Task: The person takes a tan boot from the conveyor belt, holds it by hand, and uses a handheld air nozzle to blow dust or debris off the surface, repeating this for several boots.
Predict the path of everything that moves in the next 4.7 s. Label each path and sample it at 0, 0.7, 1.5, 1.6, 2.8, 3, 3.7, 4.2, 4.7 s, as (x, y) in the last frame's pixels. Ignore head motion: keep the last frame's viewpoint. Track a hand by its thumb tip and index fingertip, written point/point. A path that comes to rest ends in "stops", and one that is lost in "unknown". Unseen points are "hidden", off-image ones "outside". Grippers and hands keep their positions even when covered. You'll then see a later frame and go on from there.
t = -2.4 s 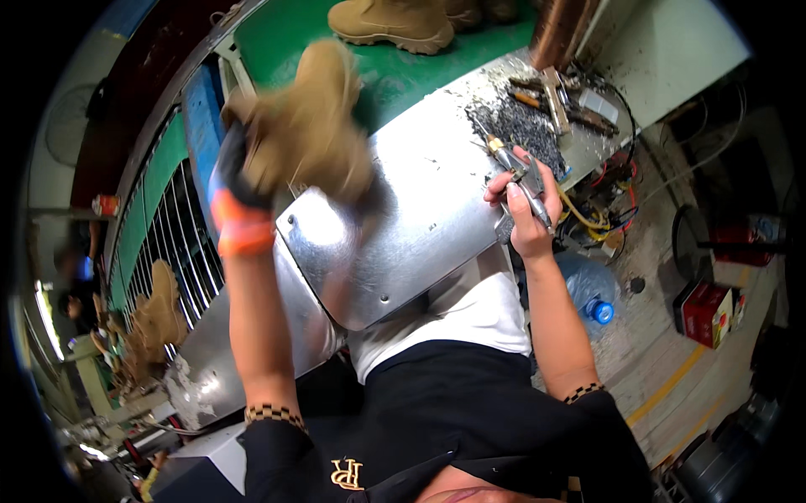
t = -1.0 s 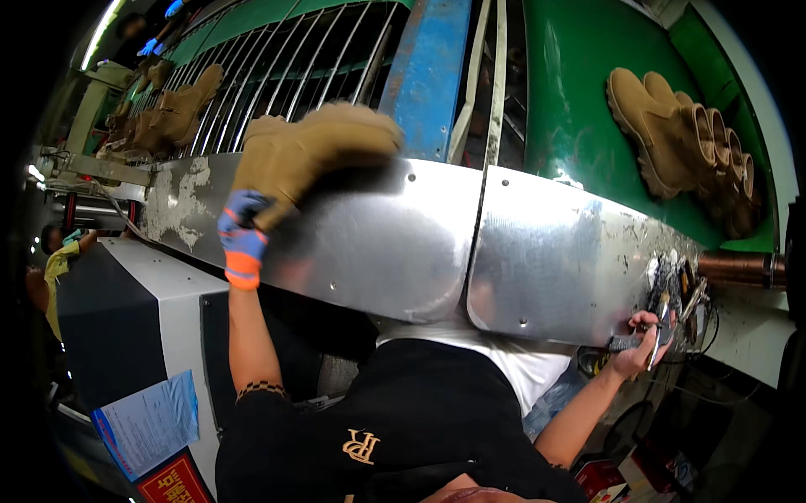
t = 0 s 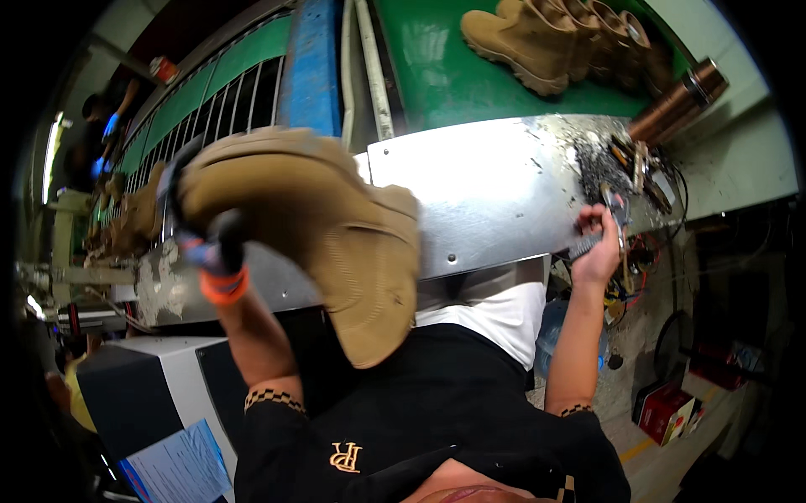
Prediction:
metal air nozzle gun: (613, 229) (457, 150) (448, 259) (451, 260) (431, 253) (428, 257) (494, 279) (494, 289) (513, 285)
tan boot: (321, 226) (358, 185) (341, 193) (340, 196) (315, 245) (325, 224) (349, 228) (354, 236) (369, 229)
left hand: (232, 209)/(194, 153) (340, 121)/(328, 52) (299, 105)/(331, 77) (296, 108)/(329, 80) (282, 308)/(317, 313) (304, 307)/(351, 318) (393, 265)/(456, 296) (427, 223)/(494, 252) (358, 339)/(381, 293)
right hand: (606, 211)/(613, 196) (440, 175)/(427, 115) (435, 272)/(436, 236) (437, 271)/(437, 237) (417, 258)/(419, 226) (413, 261)/(414, 229) (476, 287)/(466, 267) (480, 295)/(484, 257) (508, 301)/(508, 263)

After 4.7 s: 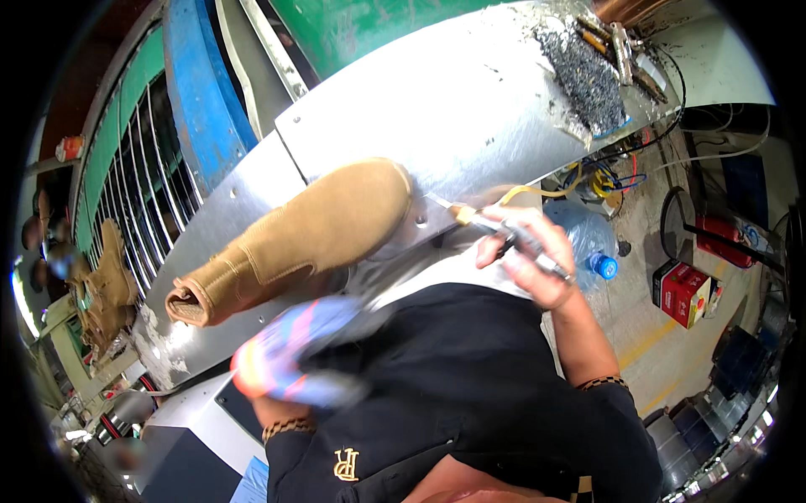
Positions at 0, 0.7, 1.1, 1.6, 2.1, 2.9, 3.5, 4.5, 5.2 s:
metal air nozzle gun: (506, 235) (565, 122) (562, 112) (585, 130) (582, 107) (571, 118) (571, 118) (389, 283) (364, 202)
tan boot: (302, 236) (302, 241) outside outside stops
tan boot: (111, 279) (111, 279) (111, 279) (111, 279) (120, 262) (190, 280) (204, 317) (160, 358) (168, 278)
left hand: (347, 370)/(349, 309) (187, 246)/(191, 211) outside (208, 191)/(189, 171) (104, 258)/(104, 280) (218, 346)/(207, 341) (213, 237)/(174, 202) (170, 262)/(91, 162) (140, 181)/(115, 118)
right hand: (506, 258)/(492, 207) (554, 129)/(548, 88) (550, 122)/(547, 84) (570, 125)/(572, 85) (582, 119)/(581, 79) (562, 127)/(561, 82) (565, 128)/(561, 83) (389, 332)/(318, 233) (344, 229)/(320, 175)

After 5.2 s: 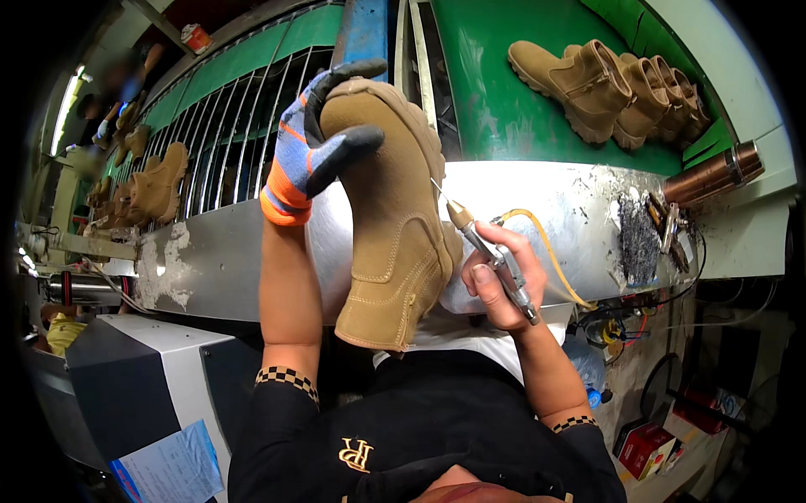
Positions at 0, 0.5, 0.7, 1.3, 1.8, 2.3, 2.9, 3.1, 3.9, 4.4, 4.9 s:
metal air nozzle gun: (496, 262) (482, 303) (481, 306) (458, 283) (448, 276) (452, 299) (525, 321) (552, 309) (532, 331) (626, 271) (626, 281)
tan boot: (393, 220) (409, 226) (384, 233) (332, 232) (345, 249) (370, 242) (394, 248) (402, 254) (411, 267) (431, 265) (498, 45)
left hand: (377, 137)/(374, 72) (339, 112)/(366, 83) (285, 119)/(333, 110) (235, 237)/(253, 222) (291, 311)/(314, 313) (340, 317)/(383, 326) (430, 301)/(472, 327) (461, 286)/(504, 320) (455, 301)/(475, 305) (333, 276)/(341, 239) outside
right hand: (472, 272)/(477, 230) (464, 310)/(468, 276) (468, 311)/(469, 278) (444, 286)/(445, 252) (435, 279)/(435, 245) (440, 304)/(439, 267) (510, 329)/(500, 300) (534, 314)/(523, 292) (519, 344)/(529, 305) (624, 274)/(636, 249) (617, 289)/(637, 267)

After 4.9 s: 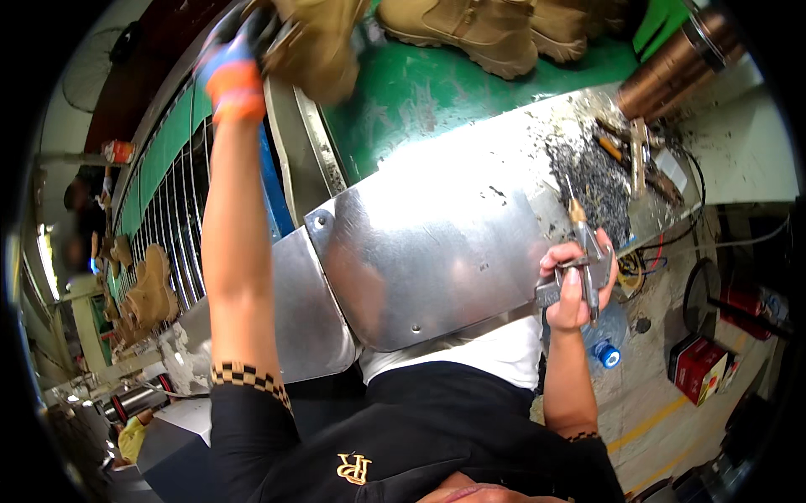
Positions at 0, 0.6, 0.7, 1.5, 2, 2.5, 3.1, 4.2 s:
metal air nozzle gun: (586, 255) (590, 252) (593, 250) (604, 252) (589, 241) (580, 234) (582, 247) (333, 331)
tan boot: (315, 44) outside stops
tan boot: (150, 292) (150, 292) (150, 292) (169, 282) (196, 287) (219, 330) (227, 391) (247, 355)
left hand: (254, 22)/(247, 16) (283, 146)/(272, 121) (234, 192)/(222, 172) (142, 284)/(148, 285) (195, 337)/(181, 337) (220, 287)/(183, 255) (163, 410)/(134, 377) (189, 308)/(181, 223)
right hand: (571, 273)/(599, 228) (575, 265)/(608, 224) (578, 261)/(610, 219) (590, 248)/(616, 208) (570, 241)/(596, 201) (565, 245)/(584, 200) (572, 263)/(586, 207) (318, 350)/(293, 292)

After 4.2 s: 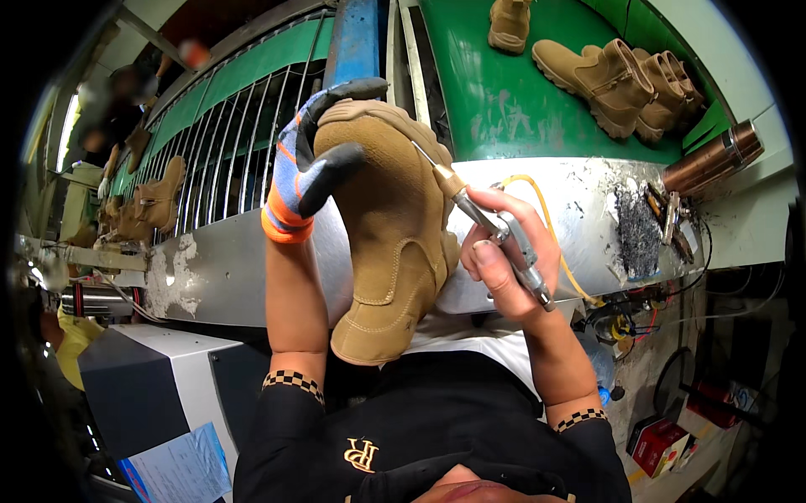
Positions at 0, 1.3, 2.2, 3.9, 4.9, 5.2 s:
metal air nozzle gun: (501, 235) (462, 287) (446, 287) (573, 279) (608, 259) (610, 256)
tan boot: (390, 233) (330, 246) (353, 246) (383, 253) (490, 26) (498, 28)
left hand: (358, 153)/(370, 89) (249, 235)/(275, 216) (351, 317)/(399, 327) (317, 321)/(338, 275) (480, 1)/outside (441, 85)/(439, 63)
right hand: (475, 251)/(473, 193) (446, 290)/(441, 257) (431, 293)/(421, 268) (565, 294)/(563, 258) (600, 265)/(606, 237) (602, 264)/(609, 236)

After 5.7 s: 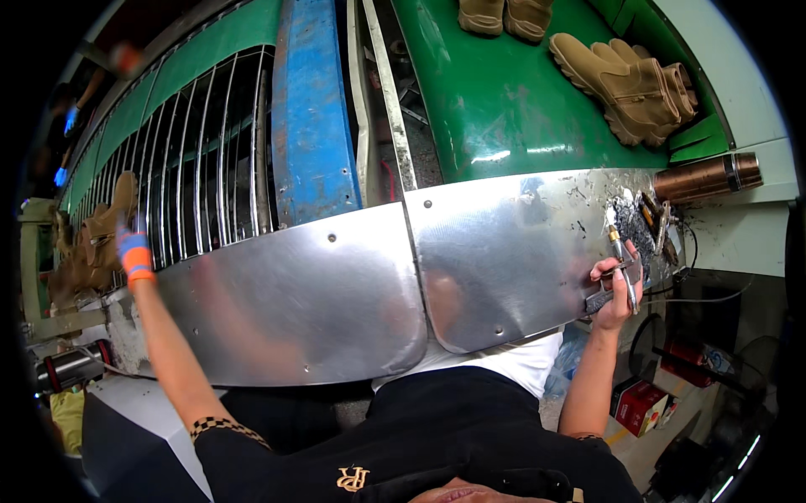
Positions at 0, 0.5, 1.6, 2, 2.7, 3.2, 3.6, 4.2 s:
metal air nozzle gun: (625, 270) (633, 273) (619, 269) (621, 270) (562, 354) (529, 329) (490, 309) (479, 341)
tan boot: (116, 220) (130, 226) (285, 352) (289, 325) (397, 326) (391, 298) (365, 281) (330, 281)
left hand: (145, 207)/(129, 204) (105, 216)/(90, 224) (254, 427)/(219, 404) (345, 342)/(335, 287) (396, 358)/(311, 212) (386, 302)/(336, 140) (314, 233)/(299, 122) (217, 237)/(249, 173)
right hand: (621, 276)/(629, 247) (628, 276)/(635, 246) (614, 268)/(621, 238) (615, 274)/(623, 243) (553, 368)/(557, 327) (497, 351)/(498, 292) (471, 326)/(467, 282) (469, 353)/(464, 323)

